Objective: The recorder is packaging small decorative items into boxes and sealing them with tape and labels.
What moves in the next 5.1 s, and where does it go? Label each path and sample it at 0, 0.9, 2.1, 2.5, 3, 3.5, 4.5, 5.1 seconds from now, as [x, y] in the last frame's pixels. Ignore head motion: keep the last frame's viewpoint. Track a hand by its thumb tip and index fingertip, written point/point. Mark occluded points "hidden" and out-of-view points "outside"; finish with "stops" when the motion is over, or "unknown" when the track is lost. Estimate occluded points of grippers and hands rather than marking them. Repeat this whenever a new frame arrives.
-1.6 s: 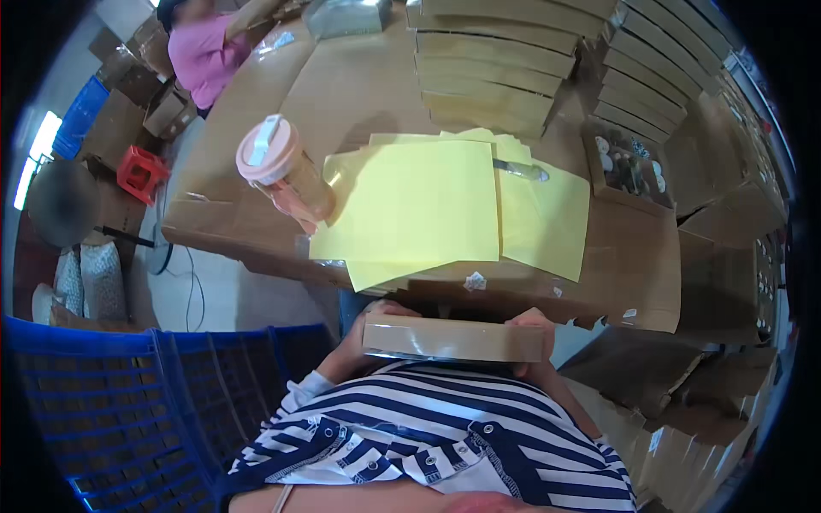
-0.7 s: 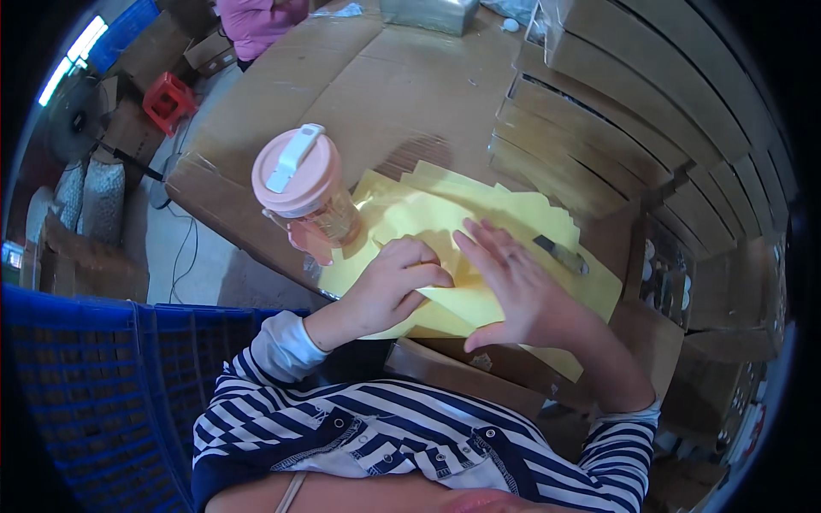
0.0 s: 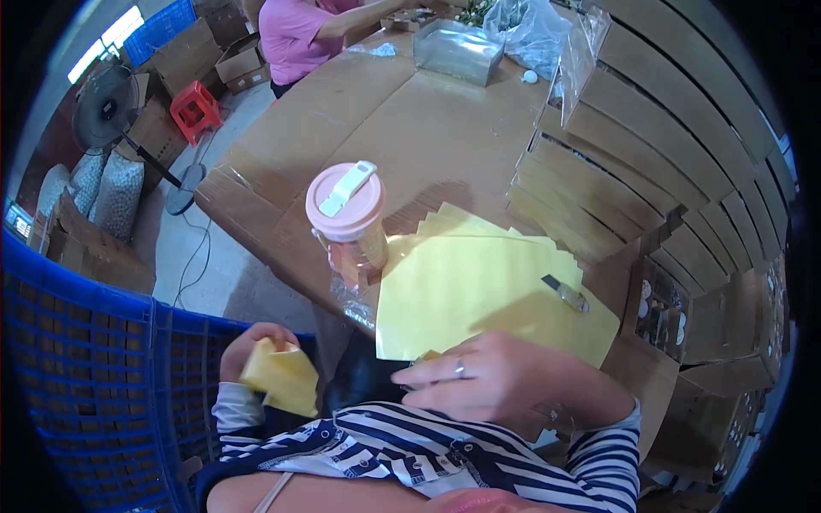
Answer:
yellow sticker sheet: [462, 292] [462, 292] [474, 281] [469, 285] [471, 285] [473, 283] stops
utility blade with taped handle: [566, 294] [557, 281] [555, 319] [442, 323] [438, 329] [439, 322] [447, 308] [446, 308]
left hand: [280, 348]/[279, 347] [383, 354]/[389, 350] [431, 335]/[434, 290] [422, 349]/[423, 307] [422, 349]/[425, 317] [422, 344]/[421, 313] [476, 404]/[479, 396] [469, 404]/[484, 389]
right hand: [442, 400]/[415, 398] [553, 312]/[565, 283] [553, 331]/[559, 319] [446, 328]/[470, 328] [446, 331]/[468, 330] [446, 324]/[469, 325] [446, 308]/[470, 313] [447, 306]/[465, 311]

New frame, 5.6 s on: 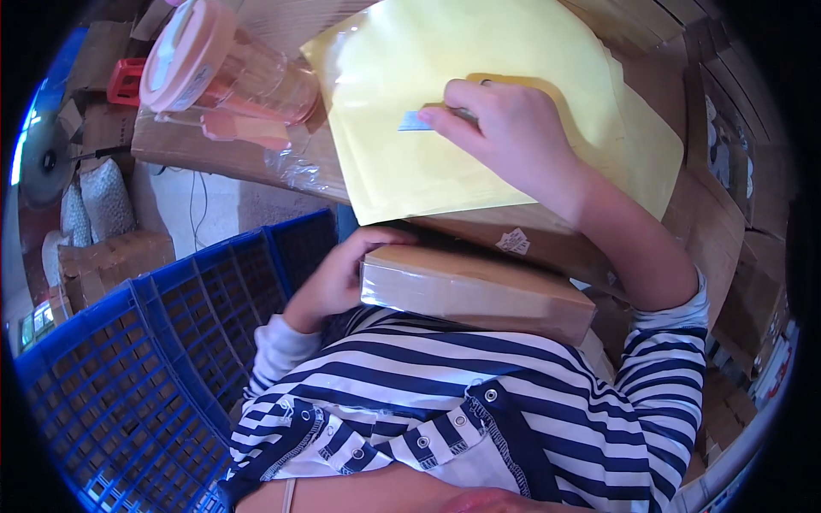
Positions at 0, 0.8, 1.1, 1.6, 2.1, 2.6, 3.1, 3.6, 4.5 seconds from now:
cardboard ornament box with clear lid: [475, 292] [475, 262] stops
yellow sticker sheet: [455, 90] [455, 90] [458, 70] [458, 72] [461, 68] [461, 65] [467, 69] stops
utility blade with taped handle: [423, 121] [435, 103] [435, 111] [428, 117] [429, 112] [426, 112] [434, 93] stops
left hand: [397, 292]/[398, 238] [349, 142]/[382, 132] [385, 134]/[393, 96] [383, 134]/[383, 112] [383, 134]/[389, 101] [379, 135]/[375, 121] [460, 265]/[461, 243] [512, 312]/[525, 290] [455, 323]/[501, 202]
right hand: [426, 122]/[460, 125] [442, 110]/[462, 96] [440, 136]/[456, 104] [438, 140]/[444, 107] [439, 135]/[443, 104] [438, 122]/[444, 104] [446, 99]/[454, 87] stops

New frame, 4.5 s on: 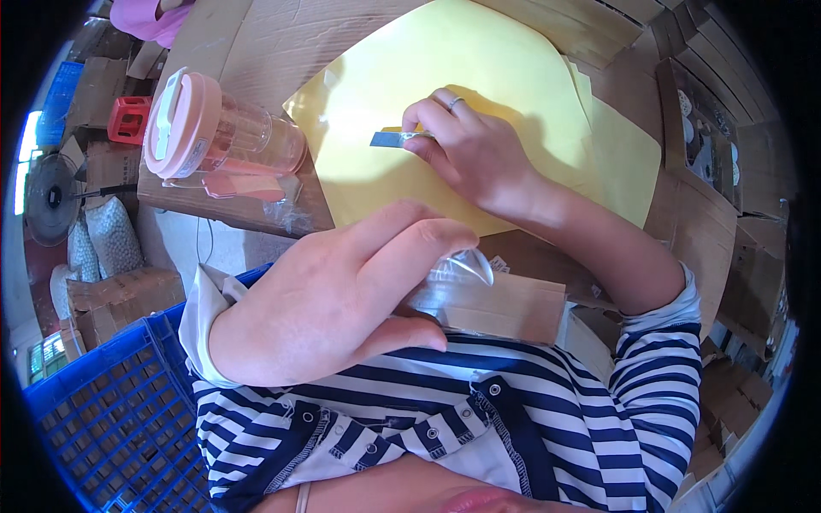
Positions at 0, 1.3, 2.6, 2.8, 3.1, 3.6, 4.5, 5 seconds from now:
cardboard ornament box with clear lid: [488, 308] [418, 320] [461, 301] [461, 301] [461, 301] [461, 301] [515, 320] [494, 313]
yellow sticker sheet: [443, 103] [443, 103] [467, 151] [462, 150] [473, 147] [459, 145] [459, 145] [468, 149]
utility blade with taped handle: [399, 140] [421, 135] [414, 158] [414, 132] [413, 132] [408, 133] [396, 112] [403, 118]
left hand: [432, 352]/[461, 242] [380, 341]/[400, 307] [399, 188]/[385, 163] [387, 181]/[376, 168] [445, 286]/[440, 271] [459, 307]/[471, 271] [468, 358]/[503, 265] [372, 143]/[374, 110]
right hand: [410, 143]/[416, 129] [433, 129]/[436, 124] [405, 152]/[434, 141] [407, 126]/[439, 125] [406, 123]/[438, 120] [404, 122]/[433, 121] [411, 113]/[412, 105] [412, 129]/[417, 117]

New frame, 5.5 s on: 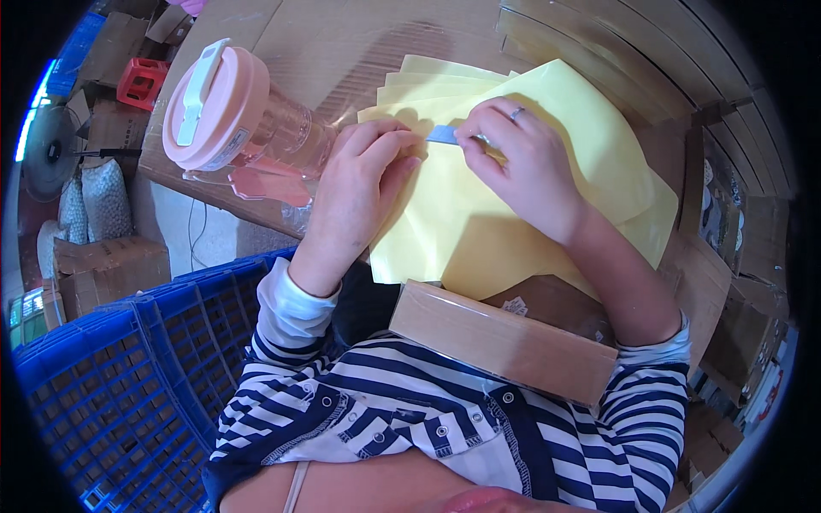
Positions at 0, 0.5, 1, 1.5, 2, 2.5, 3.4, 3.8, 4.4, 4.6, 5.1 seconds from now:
cardboard ornament box with clear lid: [503, 342] [503, 342] [503, 342] [503, 342] [503, 342] [503, 342] [516, 249] [683, 282] hidden hidden hidden
yellow sticker sheet: [503, 182] [507, 183] [512, 163] stops
utility blade with taped handle: [453, 136] [442, 146] [457, 129] [450, 129] [455, 131] [454, 131] [470, 133] [477, 134] stops
clear round sticker: hidden hidden [519, 312] [509, 291] [529, 324] [528, 316] hidden hidden hidden hidden hidden
left hand: [413, 162]/[415, 138] [414, 161]/[415, 140] [499, 313]/[496, 285] [485, 287]/[486, 252] [509, 341]/[516, 313] [507, 344]/[525, 318] [446, 114]/[482, 80] [554, 119]/[591, 162] outside outside outside
right hand: [465, 145]/[469, 141] [455, 155]/[462, 148] [471, 137]/[473, 129] [470, 131]/[473, 130] [469, 131]/[469, 131] [466, 135]/[469, 131] [585, 319]/[552, 355] [666, 371]/[672, 375] unknown

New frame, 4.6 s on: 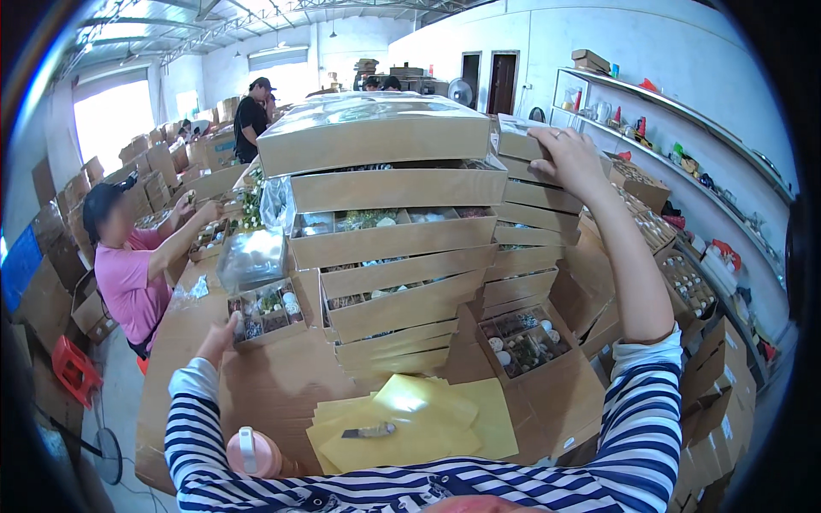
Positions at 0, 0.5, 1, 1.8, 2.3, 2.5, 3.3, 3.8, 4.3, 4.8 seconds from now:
cardboard ornament box with clear lid: [532, 141] [552, 147] hidden hidden hidden hidden hidden hidden hidden hidden
yellow sticker sheet: [398, 426] [398, 426] [398, 426] [398, 426] [398, 426] [398, 426] [398, 426] [390, 445] [381, 443] [378, 448]
utility blade with taped handle: [369, 431] [369, 431] [369, 431] [369, 431] [369, 431] [369, 431] [369, 431] [362, 425] [379, 459] [377, 461]
cardboard ornament box with clear lid: [267, 312] [265, 312] [269, 314] [274, 370] [259, 353] [187, 323] outside outside stops
left hand: [237, 314]/[224, 324] [238, 338]/[237, 344] [252, 314]/[231, 299] [242, 372]/[233, 368] [219, 355]/[216, 352] [132, 342]/[127, 319] outside [393, 482]/[373, 456] [380, 478]/[365, 461] [376, 480]/[364, 473]
right hand: [534, 164]/[534, 132] [604, 239]/[611, 219] [592, 328]/[597, 311] [336, 429]/[312, 394] [282, 355]/[305, 309] [241, 337]/[266, 262] outside/[488, 494] [369, 426]/[367, 415] [383, 454]/[390, 449] [379, 460]/[389, 454]

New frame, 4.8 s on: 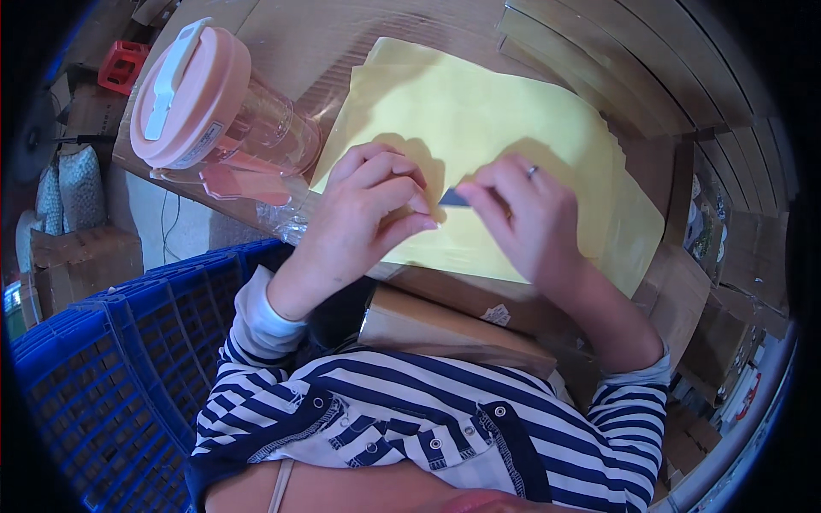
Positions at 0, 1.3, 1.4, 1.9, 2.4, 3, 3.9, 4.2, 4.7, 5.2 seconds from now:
utility blade with taped handle: [458, 198] [459, 211] [459, 212] [471, 110] [467, 115] [471, 111] [473, 139] [465, 158] [465, 139] [449, 208]
left hand: [428, 225]/[419, 203] [444, 297]/[452, 189] [402, 235]/[411, 165] [412, 144]/[410, 108] [423, 142]/[430, 116] [420, 133]/[422, 118] [430, 183]/[414, 79] [429, 179]/[414, 81] [380, 250]/[246, 146] [428, 384]/[286, 296]
right hand: [459, 197]/[482, 196] [455, 193]/[439, 163] [461, 191]/[440, 162] [470, 95]/[495, 97] [458, 109]/[485, 110] [466, 97]/[491, 101] [457, 122]/[486, 126] [452, 136]/[472, 132] [458, 114]/[481, 117] [458, 388]/[452, 302]

